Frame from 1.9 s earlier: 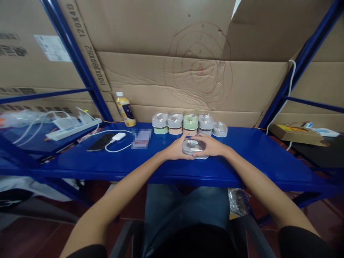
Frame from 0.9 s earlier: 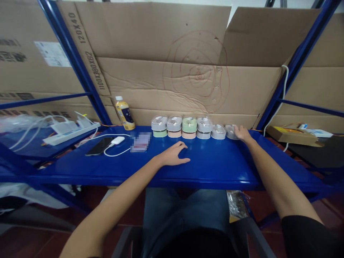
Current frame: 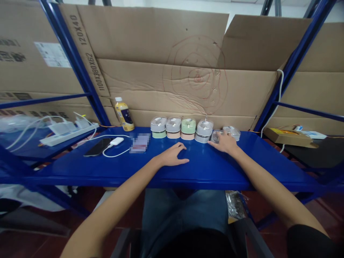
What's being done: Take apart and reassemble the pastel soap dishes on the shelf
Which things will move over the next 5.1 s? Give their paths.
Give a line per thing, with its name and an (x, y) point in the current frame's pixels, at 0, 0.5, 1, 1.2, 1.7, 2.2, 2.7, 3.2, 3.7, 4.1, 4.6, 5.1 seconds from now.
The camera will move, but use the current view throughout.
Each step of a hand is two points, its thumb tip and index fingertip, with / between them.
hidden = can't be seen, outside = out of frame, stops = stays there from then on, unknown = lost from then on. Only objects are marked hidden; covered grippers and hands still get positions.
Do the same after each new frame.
grey soap dish: (217, 137) (217, 150) (192, 154) (192, 154) (181, 140) (192, 152) (192, 153) (226, 156) (219, 133) stops
grey soap dish: (205, 127) (205, 127) (205, 127) (205, 127) (205, 127) (205, 127) (205, 127) (205, 127) (205, 127) (204, 128) (205, 133) (192, 154)
clear soap dish lid: hidden hidden (193, 142) (207, 138) (207, 140) (193, 148) (192, 150) (227, 152) hidden hidden hidden hidden
left hand: (189, 161)/(188, 151) (189, 162)/(188, 148) (190, 166)/(190, 139) (190, 162)/(192, 153) (179, 144)/(178, 144) (189, 161)/(187, 143) (188, 166)/(185, 137) (187, 159)/(185, 141) (180, 147)/(183, 148) (180, 145)/(183, 145) (183, 148)/(183, 141) (189, 166)/(187, 141)
right hand: (209, 141)/(217, 134) (211, 150)/(217, 142) (190, 152)/(190, 137) (200, 145)/(201, 135) (203, 149)/(205, 137) (194, 159)/(190, 140) (190, 159)/(187, 143) (229, 169)/(221, 149) (214, 138)/(218, 130) (199, 134)/(205, 122) (204, 144)/(204, 128) (202, 162)/(194, 145)

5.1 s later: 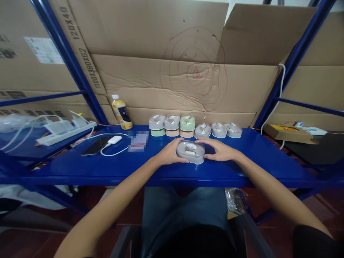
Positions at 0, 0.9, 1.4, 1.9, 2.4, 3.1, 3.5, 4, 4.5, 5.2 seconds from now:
grey soap dish: (191, 152) (183, 135) (191, 148) (190, 149) (196, 148) (233, 124) (236, 124) stops
grey soap dish: (203, 131) (203, 131) (203, 131) (203, 131) (203, 131) (203, 131) (202, 133) (197, 148) (195, 150) (191, 135)
clear soap dish lid: (191, 148) (206, 131) (207, 131) (189, 146) (196, 144) hidden hidden hidden hidden hidden
clear soap dish lid: hidden hidden hidden hidden hidden hidden hidden (196, 143) (207, 133) (208, 131)
left hand: (189, 163)/(186, 139) (180, 142)/(179, 139) (187, 156)/(188, 147) (189, 161)/(184, 136) (188, 159)/(183, 136) (187, 154)/(183, 138) (187, 154)/(184, 139) (188, 161)/(184, 136) (188, 160)/(189, 145) (180, 141)/(180, 137)
right hand: (201, 159)/(193, 143) (203, 135)/(202, 130) (203, 137)/(203, 126) (186, 157)/(183, 139) (199, 157)/(193, 137) (227, 122)/(242, 116) (195, 140)/(197, 130) (193, 153)/(195, 138) (203, 143)/(201, 129) (205, 137)/(206, 128)

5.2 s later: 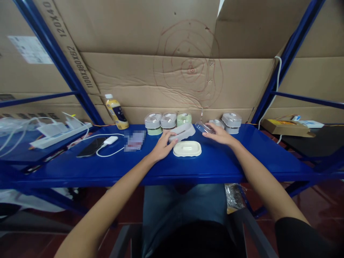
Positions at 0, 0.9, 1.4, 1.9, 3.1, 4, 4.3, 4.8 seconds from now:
grey soap dish: (182, 133) (186, 147) (187, 149) (200, 129) (215, 120) stops
green soap dish: (184, 118) (184, 118) (184, 118) (184, 118) (184, 118) (184, 119) (183, 138) (185, 147)
clear soap dish lid: (204, 128) (187, 143) (188, 145) hidden hidden hidden hidden hidden
clear soap dish lid: hidden hidden hidden hidden hidden hidden (185, 134) (187, 141)
cream soap dish base: (187, 149) (189, 157) hidden hidden hidden hidden hidden hidden
left hand: (176, 139)/(176, 135) (186, 158)/(180, 132) (187, 160)/(183, 134) (181, 145)/(174, 128) (180, 148)/(177, 135) (180, 145)/(175, 133) (176, 140)/(176, 132) (184, 158)/(181, 134)
right hand: (202, 134)/(203, 125) (188, 156)/(181, 137) (188, 159)/(182, 138) (202, 136)/(202, 121) (212, 118)/(220, 116) (188, 128)/(186, 115) (197, 144)/(189, 128) (193, 158)/(184, 135)

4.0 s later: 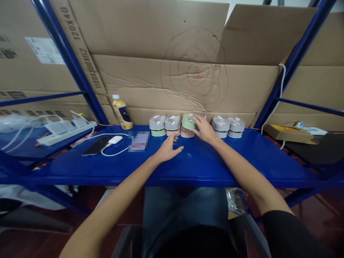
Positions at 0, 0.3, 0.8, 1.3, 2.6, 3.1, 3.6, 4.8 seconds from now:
green soap dish: (189, 122) (189, 140) (189, 149) (189, 149) (189, 148) (187, 149) (186, 149) (202, 146)
clear soap dish lid: hidden (189, 137) (190, 143) (204, 132) (190, 144) (188, 145) (188, 145) hidden
left hand: (183, 147)/(179, 135) (180, 142)/(180, 134) (188, 160)/(184, 136) (188, 158)/(189, 141) (190, 160)/(184, 133) (190, 160)/(186, 134) (189, 161)/(185, 135) (184, 150)/(183, 139)
right hand: (191, 130)/(190, 117) (201, 147)/(194, 131) (196, 160)/(188, 137) (200, 137)/(198, 130) (188, 155)/(185, 138) (185, 158)/(182, 140) (186, 159)/(181, 141) (203, 158)/(203, 142)

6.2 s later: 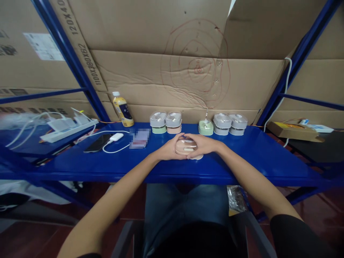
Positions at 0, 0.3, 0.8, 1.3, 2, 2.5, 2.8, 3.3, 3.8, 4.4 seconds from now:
peach soap dish: (187, 147) (191, 150) (189, 139) (190, 146) (191, 147) (191, 147) (191, 147) (196, 129) (205, 121) (206, 120)
clear soap dish lid: (187, 143) (192, 140) (208, 124) (209, 122) (191, 142) (192, 142) (192, 142) hidden hidden hidden
left hand: (187, 158)/(186, 132) (188, 159)/(187, 132) (184, 144)/(187, 142) (188, 152)/(188, 145) (189, 157)/(185, 133) (188, 158)/(186, 134) (188, 158)/(186, 136) (183, 145)/(180, 132) (182, 143)/(181, 132) (183, 125)/(181, 115)
right hand: (187, 157)/(180, 136) (194, 148)/(189, 133) (209, 124)/(205, 122) (208, 126)/(206, 120) (190, 154)/(187, 137) (190, 153)/(188, 138) (191, 154)/(187, 137) (196, 139)/(199, 122) (195, 123)/(209, 116) (211, 118)/(217, 117)

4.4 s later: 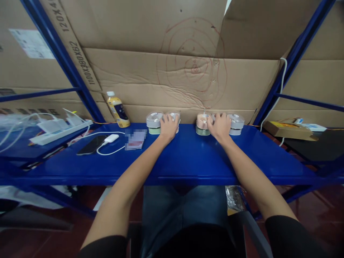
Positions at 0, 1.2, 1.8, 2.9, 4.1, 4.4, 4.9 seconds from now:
grey soap dish: (172, 119) (188, 147) (186, 143) (181, 146) (189, 127) stops
peach soap dish: (176, 130) (176, 130) (176, 130) (176, 130) (175, 126) (176, 133) (191, 147)
clear soap dish lid: hidden (203, 124) (207, 125) (182, 141) hidden hidden hidden
left hand: (180, 125)/(178, 116) (185, 155)/(188, 148) (183, 151)/(184, 144) (176, 158)/(180, 141) (177, 134)/(177, 125) (177, 144)/(175, 134) (187, 157)/(183, 134)
right hand: (208, 118)/(214, 118) (200, 129)/(199, 124) (204, 122)/(200, 121) (187, 151)/(184, 135) (199, 136)/(202, 134) (201, 134)/(203, 133) (186, 156)/(183, 136)

